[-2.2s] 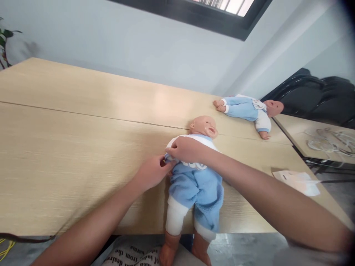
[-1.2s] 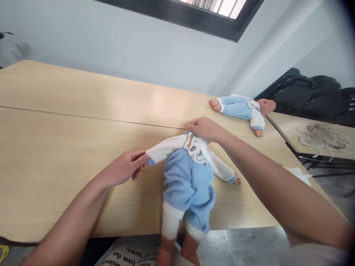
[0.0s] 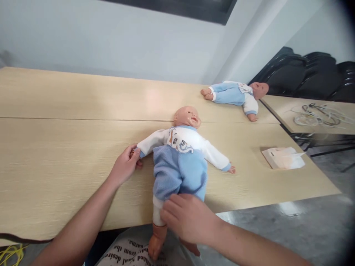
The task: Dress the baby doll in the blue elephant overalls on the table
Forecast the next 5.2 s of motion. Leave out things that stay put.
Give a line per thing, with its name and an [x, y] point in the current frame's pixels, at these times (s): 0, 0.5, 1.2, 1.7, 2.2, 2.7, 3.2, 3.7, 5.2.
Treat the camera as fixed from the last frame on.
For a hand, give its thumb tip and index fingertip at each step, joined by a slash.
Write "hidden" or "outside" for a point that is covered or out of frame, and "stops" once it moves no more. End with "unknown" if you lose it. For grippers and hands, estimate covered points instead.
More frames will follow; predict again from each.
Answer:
baby doll in white top: [181, 157] [182, 149] [183, 145] [183, 146] [179, 143] [180, 145] [181, 143] [182, 144] [180, 147]
blue elephant overalls: [180, 171] [181, 156] [181, 159] [181, 161] [174, 162] [170, 164] [173, 160] [174, 162] [175, 163]
left hand: [142, 148]/[141, 146] [160, 216]/[155, 200] [169, 235]/[169, 220] [205, 139]/[203, 135] [198, 131]/[192, 137] [182, 133]/[184, 133] [192, 129]/[189, 125] [190, 128]/[192, 127] [198, 131]/[198, 124]
right hand: [161, 219]/[168, 220] [166, 175]/[167, 177] [212, 164]/[208, 168] [218, 146]/[216, 145] [221, 130]/[215, 128] [219, 130]/[231, 122] [219, 129]/[231, 120] [219, 129]/[229, 121] [202, 131]/[197, 124]

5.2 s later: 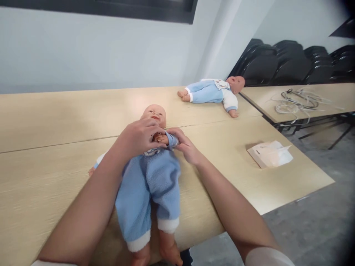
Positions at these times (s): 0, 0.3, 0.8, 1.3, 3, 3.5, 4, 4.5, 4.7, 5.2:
baby doll in white top: [150, 164] [150, 164] [153, 165] [154, 166] [153, 169] [149, 163] [153, 162] [157, 166] stops
blue elephant overalls: [149, 183] [149, 184] [152, 184] [152, 187] [150, 195] [146, 182] [150, 179] [157, 183] [156, 186] [154, 171]
left hand: [165, 143]/[165, 134] [167, 145]/[169, 140] [167, 149]/[167, 142] [168, 153]/[167, 150] [178, 177]/[181, 182] [153, 121]/[150, 111] [169, 130]/[166, 122] [194, 155]/[195, 151] [196, 174]/[200, 175] [200, 195]/[205, 186]
right hand: [171, 142]/[164, 134] [169, 135]/[166, 137] [177, 136]/[176, 140] [183, 138]/[179, 133] [179, 131]/[179, 137] [174, 134]/[171, 143] [169, 142]/[171, 145] [174, 230]/[173, 221] [174, 228]/[174, 224] [176, 229]/[175, 228]

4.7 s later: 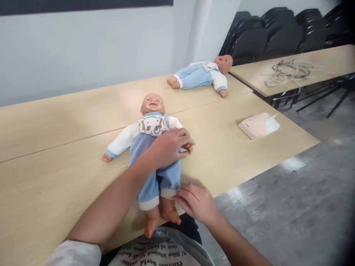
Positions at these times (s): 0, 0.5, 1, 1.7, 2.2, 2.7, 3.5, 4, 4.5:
blue elephant overalls: [157, 168] [153, 155] [155, 159] [156, 159] [154, 160] [157, 158] [157, 160] [155, 162] [156, 163]
left hand: [187, 148]/[191, 148] [194, 166]/[198, 159] [177, 230]/[185, 222] [170, 233]/[179, 221] [143, 211]/[143, 208] [138, 207]/[136, 201] [134, 213]/[136, 211] unknown
right hand: [175, 195]/[175, 193] [176, 196]/[175, 195] [177, 192]/[176, 194] [176, 207]/[173, 210] unknown

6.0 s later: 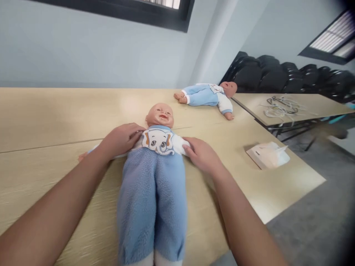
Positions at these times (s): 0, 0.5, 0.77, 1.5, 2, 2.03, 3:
blue elephant overalls: [153, 192] [150, 191] [149, 191] [153, 191] [153, 191] [153, 191] [152, 185]
left hand: [141, 132]/[144, 133] [139, 133]/[139, 135] [138, 134]/[138, 134] [111, 152]/[107, 139] [107, 153]/[108, 143] [107, 153]/[108, 143] outside/[166, 264]
right hand: [185, 146]/[181, 140] [203, 156]/[197, 148] [200, 156]/[198, 146] [203, 163]/[204, 159] [197, 160]/[201, 159] [196, 160]/[202, 159] [161, 177]/[160, 174]

